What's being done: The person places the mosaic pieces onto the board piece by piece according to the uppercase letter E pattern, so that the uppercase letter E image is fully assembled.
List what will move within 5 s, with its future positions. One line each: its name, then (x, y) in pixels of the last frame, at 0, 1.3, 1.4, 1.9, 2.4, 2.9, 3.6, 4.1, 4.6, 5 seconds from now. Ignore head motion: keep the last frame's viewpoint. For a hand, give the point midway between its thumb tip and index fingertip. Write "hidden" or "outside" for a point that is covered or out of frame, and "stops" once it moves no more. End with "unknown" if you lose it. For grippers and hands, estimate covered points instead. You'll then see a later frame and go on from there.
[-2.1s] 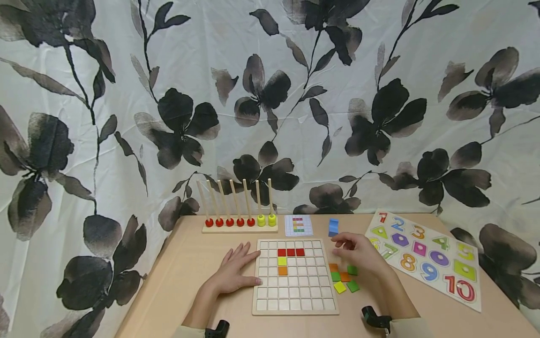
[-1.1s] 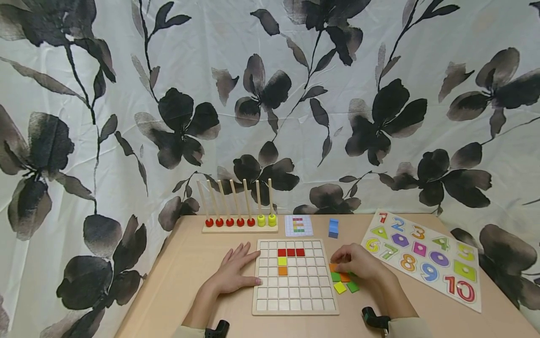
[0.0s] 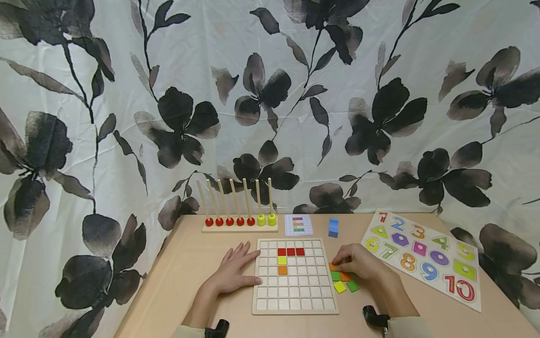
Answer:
orange square tile: (333, 268) (329, 255) (327, 254) (318, 251) (303, 257) (295, 263) (293, 269) stops
right hand: (332, 267) (327, 254) (326, 253) (318, 252) (303, 259) (294, 265) (291, 272) (290, 272) (291, 269) (302, 258)

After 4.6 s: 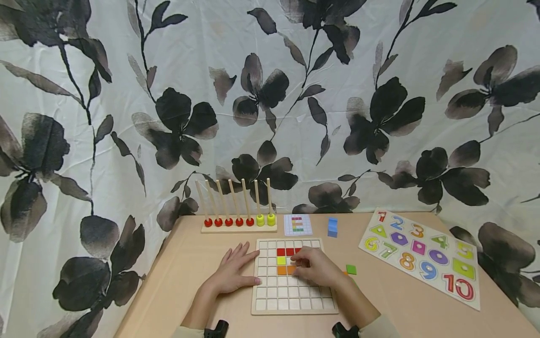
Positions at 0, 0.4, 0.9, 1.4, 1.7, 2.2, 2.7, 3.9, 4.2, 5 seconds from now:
orange square tile: (344, 276) (344, 276) (344, 276) (344, 276) (344, 276) (343, 275) (342, 272) (338, 263) (335, 257) (314, 253)
right hand: (290, 269) (301, 258) (321, 255) (335, 268) (338, 275) (339, 278) (339, 276) (334, 260) (331, 254) (312, 255)

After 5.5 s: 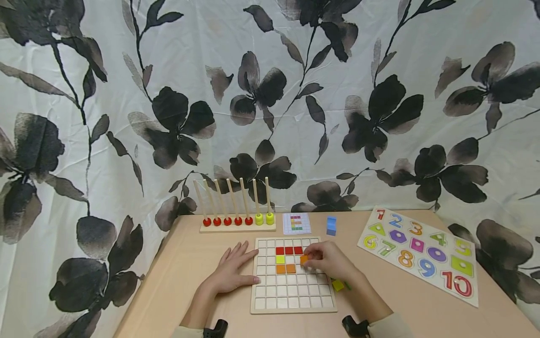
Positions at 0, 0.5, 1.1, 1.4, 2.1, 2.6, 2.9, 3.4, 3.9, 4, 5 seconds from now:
right hand: (302, 263) (299, 269) (299, 272) (299, 272) (300, 272) (303, 264) (315, 255) (329, 264) (336, 285) stops

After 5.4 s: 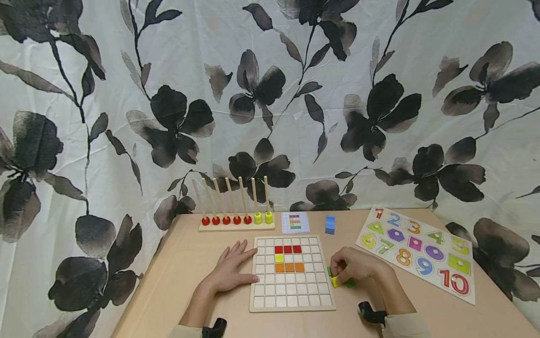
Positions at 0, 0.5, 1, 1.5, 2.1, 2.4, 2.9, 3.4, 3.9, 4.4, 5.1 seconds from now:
yellow square tile: (334, 281) (325, 264) (317, 260) (306, 257) (294, 256) (286, 257) (280, 270) (281, 275) stops
right hand: (334, 281) (325, 265) (313, 258) (304, 259) (294, 258) (286, 260) (280, 273) (279, 279) (278, 280) (278, 280) (288, 263)

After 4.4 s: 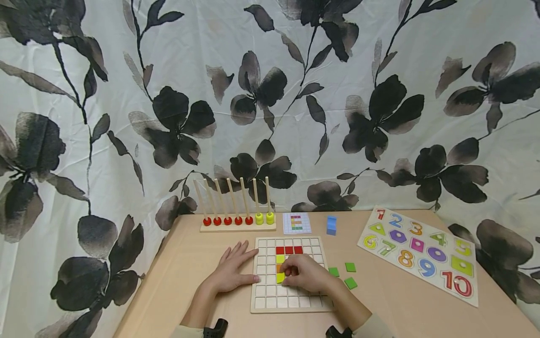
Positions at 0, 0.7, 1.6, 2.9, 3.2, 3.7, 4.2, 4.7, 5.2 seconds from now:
green square tile: (333, 271) (333, 271) (333, 271) (333, 273) (334, 271) (335, 268) (332, 258) (323, 252) (313, 253)
right hand: (279, 281) (289, 264) (318, 253) (331, 274) (332, 274) (332, 271) (331, 256) (322, 252) (313, 254)

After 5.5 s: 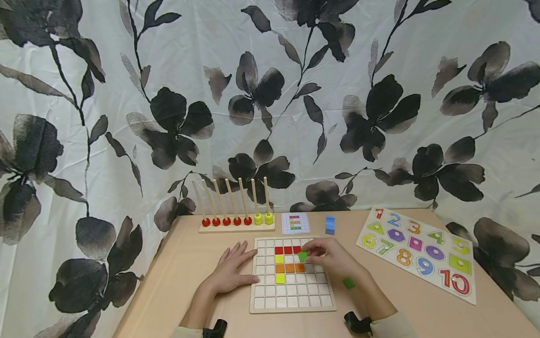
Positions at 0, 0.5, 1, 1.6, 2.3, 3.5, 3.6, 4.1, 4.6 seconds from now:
green square tile: (303, 256) (292, 265) (285, 277) (282, 289) stops
right hand: (302, 258) (290, 267) (282, 279) (281, 293) (279, 293) (298, 264) (303, 260) (322, 251) (336, 255)

